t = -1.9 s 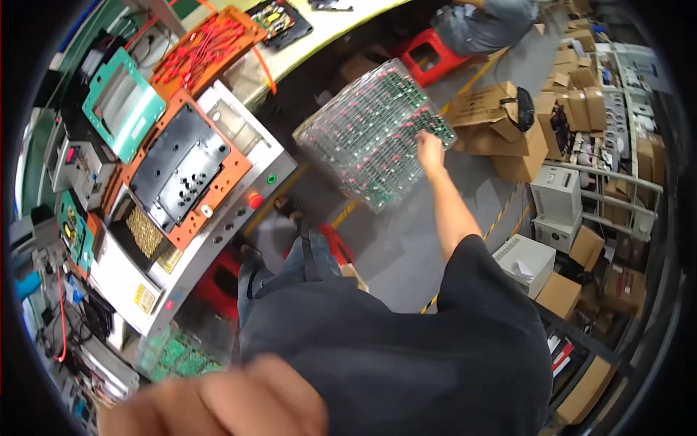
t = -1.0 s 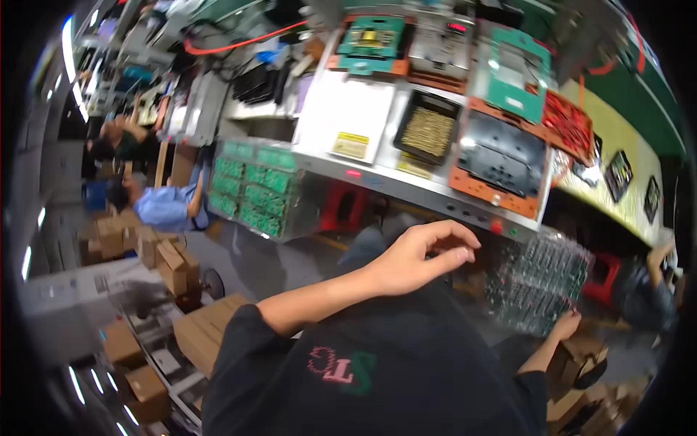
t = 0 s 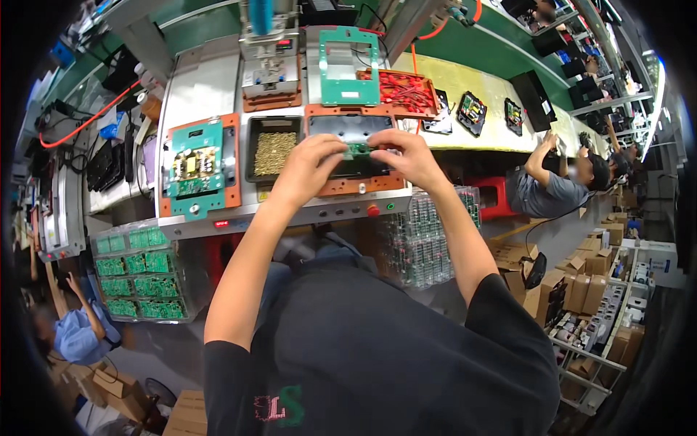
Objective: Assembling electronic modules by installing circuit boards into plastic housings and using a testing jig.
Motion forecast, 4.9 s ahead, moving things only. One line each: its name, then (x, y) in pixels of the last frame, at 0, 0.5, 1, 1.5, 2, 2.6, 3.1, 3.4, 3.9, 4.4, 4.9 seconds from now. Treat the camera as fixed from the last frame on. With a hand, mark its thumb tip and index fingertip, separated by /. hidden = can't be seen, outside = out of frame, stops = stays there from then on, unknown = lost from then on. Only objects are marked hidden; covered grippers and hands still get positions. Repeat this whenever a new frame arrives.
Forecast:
small narrow green circuit board: (357, 149) (360, 169) stops
left hand: (340, 161)/(343, 150) (341, 187)/(344, 170) (155, 272)/(134, 277) (175, 269)/(155, 271) (175, 271)/(152, 270) (183, 275)/(162, 271) (160, 250)/(154, 249) (155, 237)/(157, 238) (160, 234)/(158, 233) (188, 333)/(196, 335) (186, 298)/(191, 290)
right hand: (375, 158)/(372, 148) (376, 177)/(373, 163) (407, 153)/(408, 130) (262, 175)/(248, 159) (230, 219)/(215, 213) (219, 231)/(202, 224) (226, 241)/(212, 237) (224, 239)/(211, 235) (222, 236)/(209, 232) (190, 255)/(177, 261) (171, 286)/(165, 294)

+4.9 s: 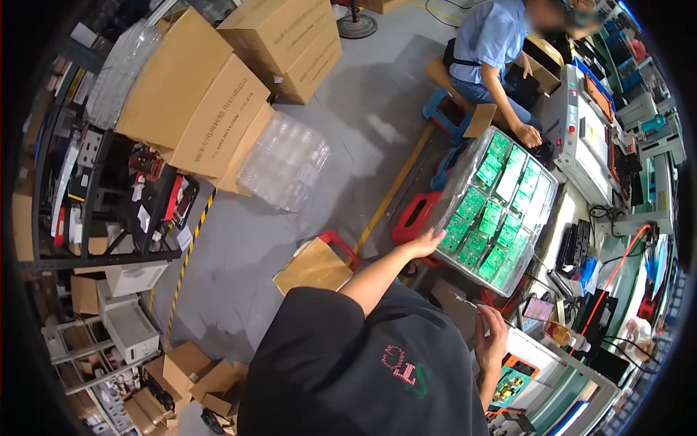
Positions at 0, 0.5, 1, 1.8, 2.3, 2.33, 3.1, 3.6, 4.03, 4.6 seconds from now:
power circuit board with yellow transformer: hidden hidden hidden hidden hidden hidden hidden hidden (485, 279) (490, 254)
left hand: (441, 229)/(437, 225) (436, 231)/(434, 233) (421, 243)/(419, 236) (429, 250)/(422, 254) (446, 398)/(442, 396) (442, 402)/(439, 400) (414, 430)/(414, 428) (403, 433)/(406, 435) outside (481, 263)/(495, 248)
right hand: (480, 319)/(481, 307) (474, 334)/(477, 323) (443, 371)/(451, 362) (442, 391)/(452, 387) outside outside outside (395, 432)/outside outside (463, 402)/(474, 398)

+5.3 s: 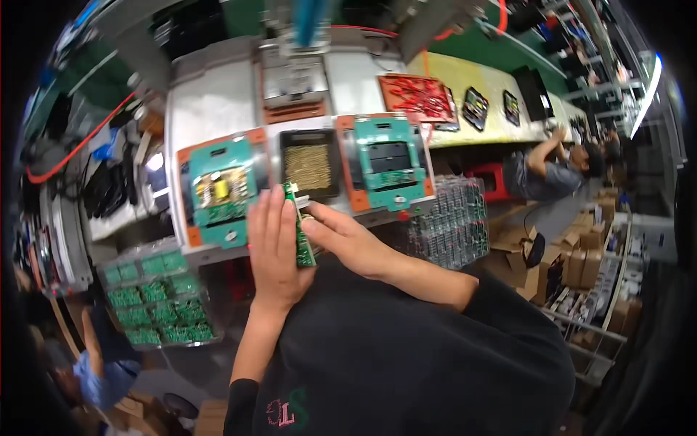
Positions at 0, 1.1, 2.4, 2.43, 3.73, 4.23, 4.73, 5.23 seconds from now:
teal hinged jig lid: (223, 191) (223, 191) (223, 191) (223, 191) (222, 90) (219, 103) stops
power circuit board with yellow transformer: (300, 227) (398, 156) (378, 87) stops
black housing with circuit boards: (222, 187) (222, 187) (222, 187) (222, 187) (223, 188) (230, 183) (165, 241) (199, 225)
left hand: (321, 245)/(278, 200) (378, 175)/(379, 159) (236, 237)/(224, 225) (242, 236)/(228, 222) (191, 76)/(183, 50) (171, 237)/(163, 228) (191, 263)/(184, 242) (191, 258)/(198, 226)
right hand: (303, 224)/(285, 212) (398, 170)/(401, 154) (364, 226)/(359, 242) (366, 226)/(360, 241) (248, 158)/(243, 149) (240, 139)/(237, 137) (174, 193)/(165, 182) (368, 194)/(365, 188)

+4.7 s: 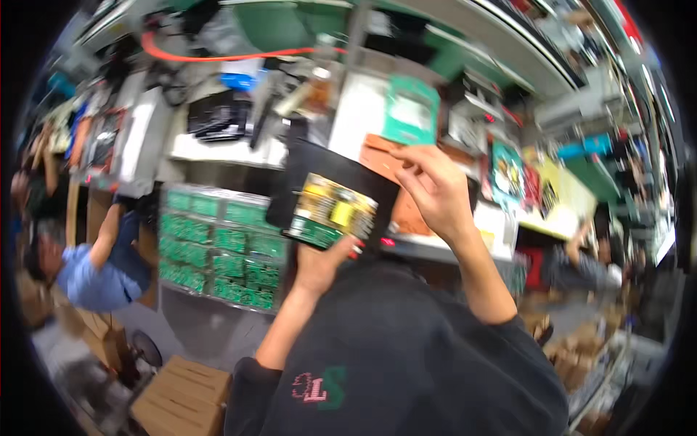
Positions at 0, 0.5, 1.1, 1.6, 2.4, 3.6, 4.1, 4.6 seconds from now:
black housing with circuit boards: (332, 202) (364, 205) (429, 237) (437, 245) (441, 252) (417, 275) (468, 236) (543, 256)
red wire with connectors: hidden hidden (516, 182) (534, 171) (505, 242) (491, 248) (490, 259) (551, 247)
left hand: (356, 234)/(351, 212) (358, 230)/(361, 205) (439, 265)/(432, 238) (449, 271)/(442, 243) (459, 275)/(446, 251) (441, 290)/(438, 276) (480, 261)/(469, 236) (498, 286)/(498, 269)
right hand: (407, 173)/(404, 159) (495, 240)/(493, 236) (519, 187)/(520, 185) (543, 167)/(542, 165) (503, 242)/(500, 234) (492, 249)/(488, 246) (517, 237)/(516, 221) (544, 268)/(544, 265)

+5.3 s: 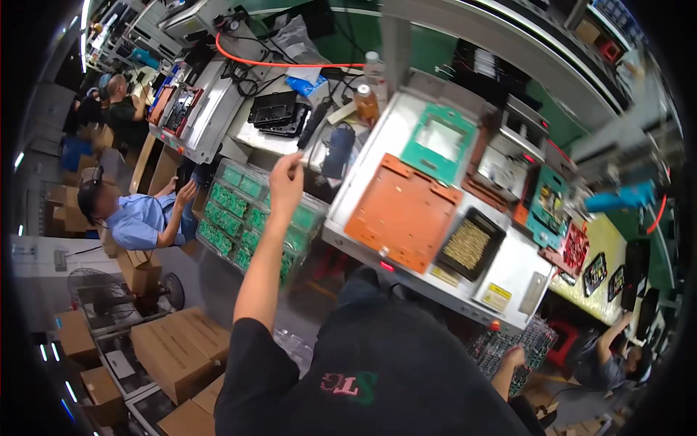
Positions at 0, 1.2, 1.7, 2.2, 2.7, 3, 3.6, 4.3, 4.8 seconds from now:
black plastic housing: (274, 110) (407, 203) (398, 201) (411, 209) stops
small narrow green circuit board: hidden hidden hidden hidden hidden hidden hidden (548, 338) (529, 348)
left hand: (300, 165)/(301, 155) (385, 241)/(406, 231) (375, 211)/(388, 196) (325, 247)/(329, 240) (303, 231)/(306, 225) (305, 216)/(309, 210) (287, 157)/(294, 153) (433, 282)/(439, 282) (496, 345)/(503, 321)
right hand: (521, 343)/(517, 347) (427, 334)/(426, 329) (567, 274)/(572, 269) (592, 237)/(592, 233) (523, 251)/(525, 239) (444, 232)/(443, 238) (542, 376)/(540, 373) (542, 338)/(543, 334) (532, 342)/(533, 331)

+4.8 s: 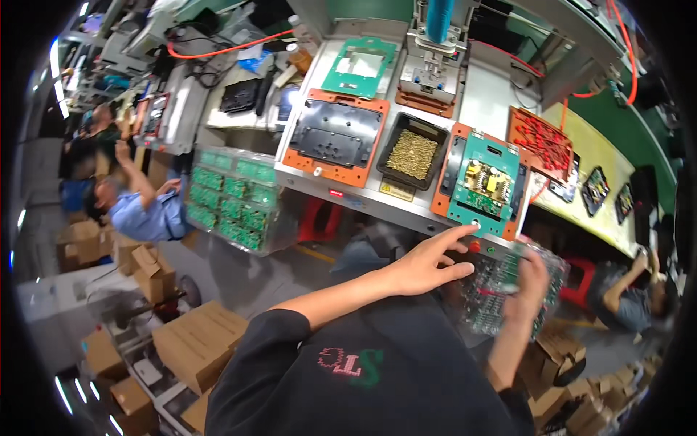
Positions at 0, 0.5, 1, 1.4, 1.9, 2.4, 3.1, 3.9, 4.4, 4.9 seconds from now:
teal hinged jig lid: (359, 66) (359, 66) (359, 66) (367, 67) (330, 133) (328, 133) (335, 134) stops
small narrow green circuit board: (514, 265) (299, 197) (326, 152) stops
left hand: (463, 259)/(469, 231) (315, 191)/(334, 190) (316, 157)/(320, 147) (308, 119)/(326, 123) (310, 164)/(304, 156) (312, 166)/(313, 150) (331, 174)/(342, 156) (324, 187)/(328, 167) (329, 180)/(323, 174) (329, 178)/(328, 170)
right hand: (521, 260)/(520, 248) (340, 210)/(328, 188) (353, 168)/(355, 153) (404, 83)/(401, 80) (366, 184)/(358, 155) (362, 175)/(365, 153) (361, 170)/(362, 156) (365, 172)/(365, 162) (369, 176)/(371, 179) (363, 235)/(347, 219)

